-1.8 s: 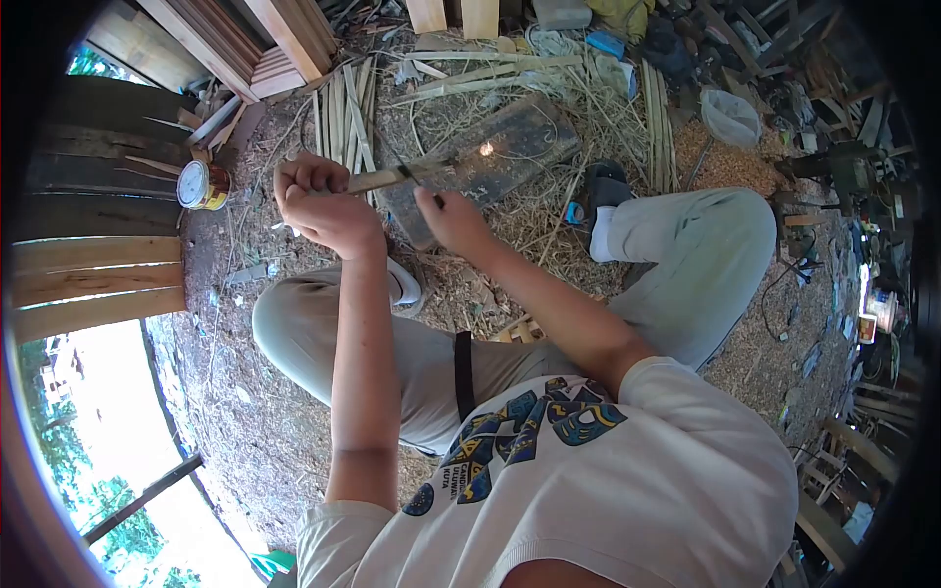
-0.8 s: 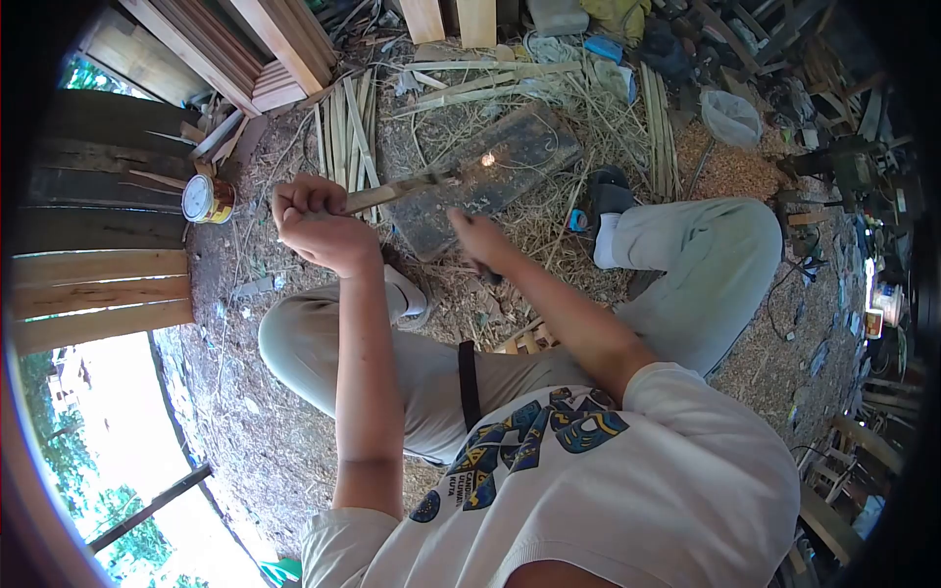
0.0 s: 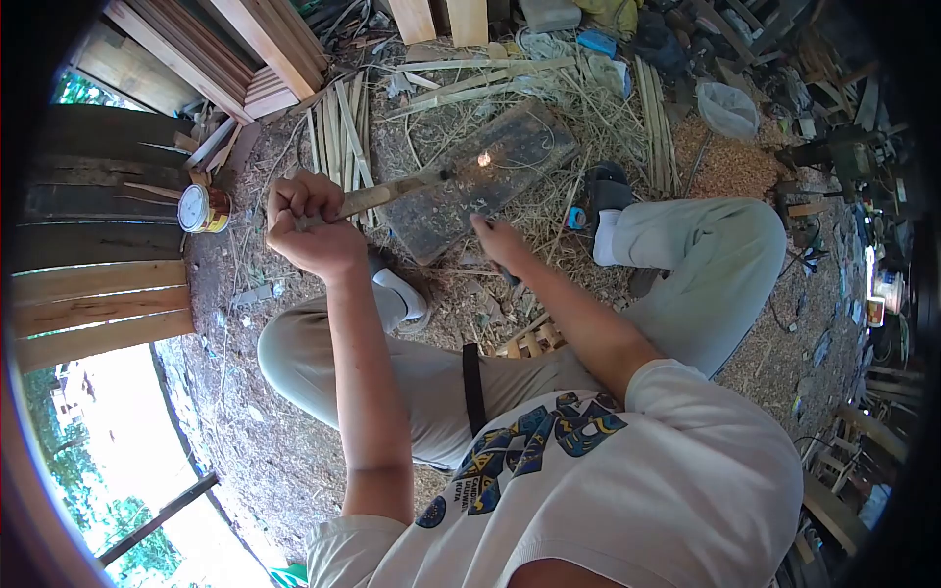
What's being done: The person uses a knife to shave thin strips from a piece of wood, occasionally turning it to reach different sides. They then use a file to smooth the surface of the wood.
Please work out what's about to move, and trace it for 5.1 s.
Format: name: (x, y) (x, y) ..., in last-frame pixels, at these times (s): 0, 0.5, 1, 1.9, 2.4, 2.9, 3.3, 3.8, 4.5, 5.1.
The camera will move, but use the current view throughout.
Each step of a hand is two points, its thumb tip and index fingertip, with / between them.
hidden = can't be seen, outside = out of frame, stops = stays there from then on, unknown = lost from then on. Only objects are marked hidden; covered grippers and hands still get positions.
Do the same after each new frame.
long knife with black handle: (473, 210) (480, 209) (433, 184) (483, 197) (472, 181) (395, 163) (447, 184) (468, 179) (493, 193) (505, 203)
flat bamboo strip: (369, 197) (358, 182) (357, 163) (363, 146) (376, 160) (349, 173) (348, 188) (396, 178) (384, 179) (376, 171)
left hand: (288, 208)/(297, 208) (261, 197)/(272, 191) (255, 171)/(262, 176) (265, 141)/(269, 146) (266, 168)/(266, 173) (263, 185)/(265, 184) (260, 212)/(259, 208) (313, 193)/(318, 188) (301, 194)/(306, 196) (275, 184)/(285, 176)
right hand: (474, 220)/(485, 252) (479, 229)/(492, 259) (434, 192)/(443, 223) (492, 206)/(511, 234) (481, 191)/(482, 217) (415, 171)/(424, 209) (456, 184)/(464, 219) (476, 187)/(484, 217) (499, 199)/(509, 225) (510, 209)/(524, 233)

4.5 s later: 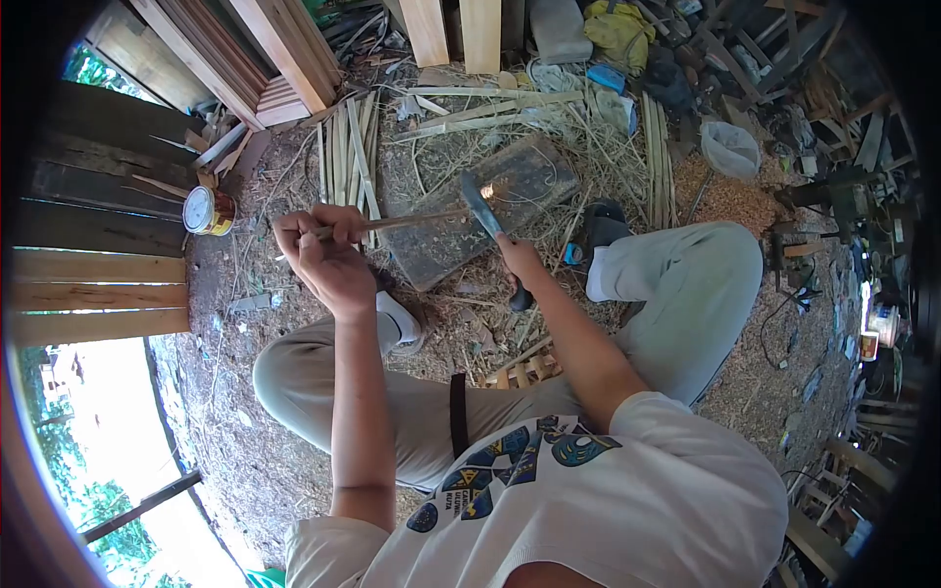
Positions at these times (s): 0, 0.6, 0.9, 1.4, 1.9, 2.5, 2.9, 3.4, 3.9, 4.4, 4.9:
long knife with black handle: (493, 228) (504, 237) (448, 202) (500, 241) (414, 214) (452, 216) (498, 248) (399, 218) (475, 229) (499, 245) (484, 235)
flat bamboo strip: (388, 222) (381, 211) (383, 209) (371, 216) (362, 219) (382, 231) (388, 227) (378, 223) (393, 204) (401, 202) (387, 206)
left hand: (310, 231)/(314, 232) (285, 216)/(295, 209) (290, 215)/(297, 207) (259, 226)/(265, 218) (266, 230)/(275, 225) (286, 235)/(293, 227) (294, 230)/(306, 224) (286, 220)/(293, 216) (294, 191)/(310, 196) (299, 187)/(316, 191) (294, 194)/(308, 196)
right hand: (498, 234)/(506, 260) (508, 243)/(521, 267) (462, 220)/(469, 252) (506, 250)/(518, 275) (430, 234)/(440, 263) (466, 236)/(475, 260) (503, 260)/(510, 284) (432, 269)/(438, 248) (471, 250)/(482, 264) (503, 259)/(518, 285) (486, 242)/(489, 271)

